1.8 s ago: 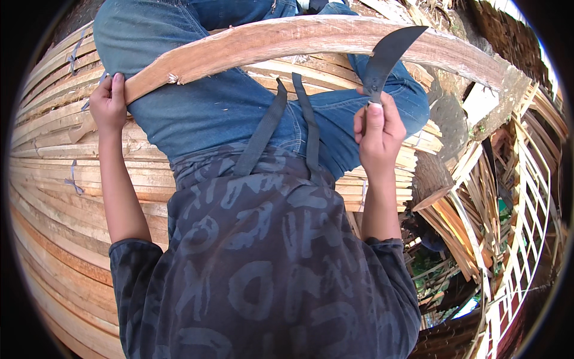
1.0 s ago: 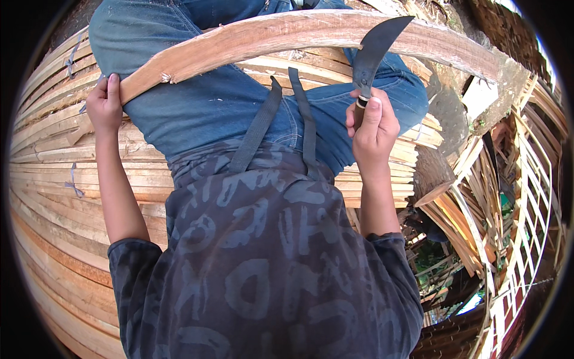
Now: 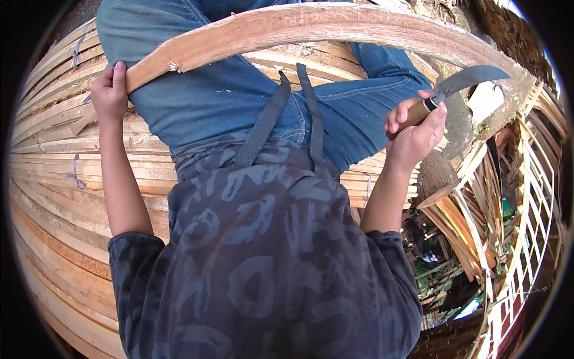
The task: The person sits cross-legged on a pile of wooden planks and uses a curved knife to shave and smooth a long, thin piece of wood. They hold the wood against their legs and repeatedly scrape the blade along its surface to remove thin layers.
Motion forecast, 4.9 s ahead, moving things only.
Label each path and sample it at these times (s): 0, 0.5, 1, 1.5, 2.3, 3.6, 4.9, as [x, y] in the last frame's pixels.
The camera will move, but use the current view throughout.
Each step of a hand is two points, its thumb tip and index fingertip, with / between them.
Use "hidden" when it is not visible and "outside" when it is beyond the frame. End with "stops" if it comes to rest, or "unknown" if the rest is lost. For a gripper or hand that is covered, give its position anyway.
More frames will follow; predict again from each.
long thin wooden plank: [287, 23] [290, 21] [288, 20] [287, 21] [284, 21] [283, 24] [213, 24]
curved knife with wooden handle: [440, 93] [453, 97] [395, 85] [386, 89] [461, 100] [397, 76] [347, 67]
left hand: [121, 62]/[122, 78] [118, 64]/[120, 78] [118, 64]/[121, 75] [118, 63]/[121, 73] [118, 63]/[123, 71] [118, 65]/[120, 74] [123, 59]/[127, 65]
right hand: [437, 103]/[410, 90] [456, 113]/[431, 96] [416, 99]/[390, 93] [393, 98]/[370, 103] [468, 115]/[438, 94] [399, 84]/[382, 82] [339, 81]/[353, 72]

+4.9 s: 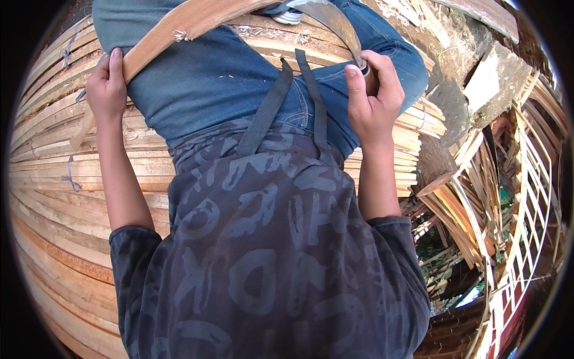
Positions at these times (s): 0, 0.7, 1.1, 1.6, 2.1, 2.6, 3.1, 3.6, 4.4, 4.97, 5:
long thin wooden plank: [211, 12] [180, 21] [187, 19] [156, 32] [162, 23] [148, 34] [154, 27] [149, 36] stops
curved knife with wooden handle: [353, 50] [379, 14] [433, 30] [383, 9] [466, 50] outside [385, 36] [482, 18] [472, 5] [367, 8] [373, 6]
left hand: [117, 50]/[121, 57] [124, 40]/[122, 62] [121, 43]/[122, 56] [123, 39]/[122, 48] [119, 41]/[122, 51] stops
right hand: [345, 65]/[359, 56] [378, 18]/[387, 41] [421, 34]/[414, 53] [370, 3]/[392, 18] [456, 54]/[446, 76] outside/[415, 15] [372, 39]/[384, 61] [471, 24]/[451, 46] [464, 13]/[439, 37] [349, 1]/[371, 24] outside/[378, 21]

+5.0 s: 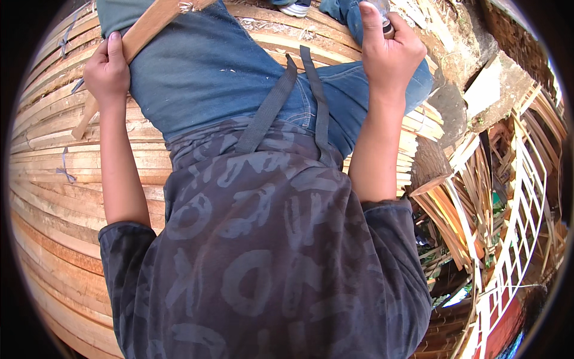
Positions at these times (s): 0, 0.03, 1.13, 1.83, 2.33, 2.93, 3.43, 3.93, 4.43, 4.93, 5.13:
long thin wooden plank: [151, 23] [151, 22] [182, 1] outside [172, 5] [166, 9] [161, 14] [159, 19] [175, 3] stops
curved knife with wooden handle: [384, 14] [391, 13] [499, 50] [431, 20] [494, 85] [504, 24] [411, 13] [496, 65] [385, 7] [447, 57] [410, 44]
right hand: [367, 5]/[385, 31] outside/[392, 28] [489, 54]/[469, 75] [418, 11]/[425, 25] [484, 85]/[461, 98] [492, 29]/[468, 51] [395, 5]/[399, 28] [488, 66]/[465, 83] outside/[383, 16] [437, 55]/[426, 73] [391, 39]/[389, 53]

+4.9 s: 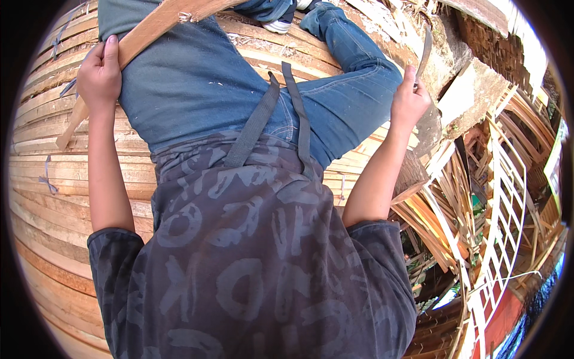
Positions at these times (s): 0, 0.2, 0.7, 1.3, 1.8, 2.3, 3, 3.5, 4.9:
long thin wooden plank: [169, 13] [168, 13] outside [223, 3] [191, 5] [185, 7] [162, 17] [156, 21] [156, 21]
curved knife with wooden handle: [421, 68] [386, 57] [424, 47] [420, 38] [422, 41] [400, 21] [434, 20] [446, 28] [414, 18]
left hand: [114, 38]/[114, 45] [117, 31]/[113, 50] [137, 44]/[109, 59] [137, 38]/[115, 55] [134, 38]/[112, 54] [134, 36]/[112, 55] [139, 30]/[117, 52] [136, 33]/[120, 38] [135, 31]/[116, 47]
right hand: [412, 67]/[401, 85] [369, 53]/[366, 67] [392, 39]/[406, 47] [421, 48]/[406, 37] [413, 47]/[406, 38] [392, 23]/[381, 43] [424, 22]/[411, 50] [435, 37]/[412, 56] [406, 23]/[383, 49]

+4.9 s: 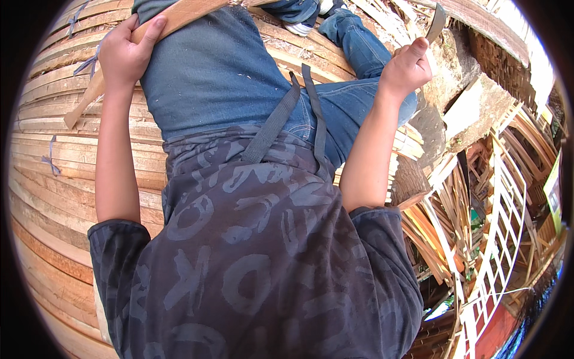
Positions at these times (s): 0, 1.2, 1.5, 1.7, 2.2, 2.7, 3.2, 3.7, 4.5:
long thin wooden plank: [184, 12] [288, 2] outside [323, 4] [319, 7] [318, 4] outside outside outside
curved knife with wooden handle: [431, 35] [395, 39] [386, 39] [453, 63] [407, 44] [416, 37] [414, 36] [451, 51] [434, 36]
left hand: [162, 18]/[139, 32] [179, 29]/[149, 43] [168, 31]/[141, 46] [169, 29]/[140, 45] [168, 32]/[138, 46] [171, 27]/[140, 43] [171, 21]/[144, 36] [162, 25]/[144, 33] [150, 27]/[132, 40]
right hand: [425, 40]/[400, 62] [387, 37]/[393, 55] [381, 36]/[387, 53] [443, 56]/[424, 69] [406, 36]/[405, 54] [411, 36]/[406, 55] [399, 35]/[395, 49] [441, 51]/[414, 53] [426, 34]/[414, 53]

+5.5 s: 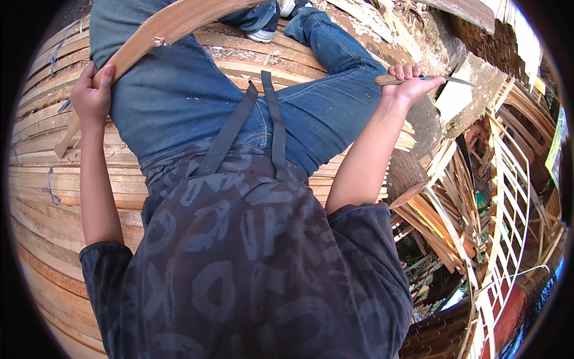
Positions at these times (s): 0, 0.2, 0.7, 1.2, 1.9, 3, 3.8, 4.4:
long thin wooden plank: [184, 17] [175, 16] [172, 10] [165, 12] [145, 36] [150, 25] [162, 25] [133, 44]
curved knife with wooden handle: [430, 78] [393, 56] [401, 53] [344, 40] [471, 55] [473, 74] [421, 18] [406, 2]
left hand: [110, 64]/[101, 66] [109, 64]/[99, 69] [109, 60]/[100, 60] [115, 54]/[103, 66] [119, 53]/[105, 67] [116, 60]/[101, 63] [113, 64]/[98, 64] [119, 57]/[102, 72]
right hand: [446, 81]/[416, 73] [399, 48]/[378, 61] [388, 40]/[376, 59] [345, 49]/[336, 72] [470, 57]/[441, 53] [464, 78]/[438, 95] [412, 21]/[409, 55] [392, 2]/[411, 17]

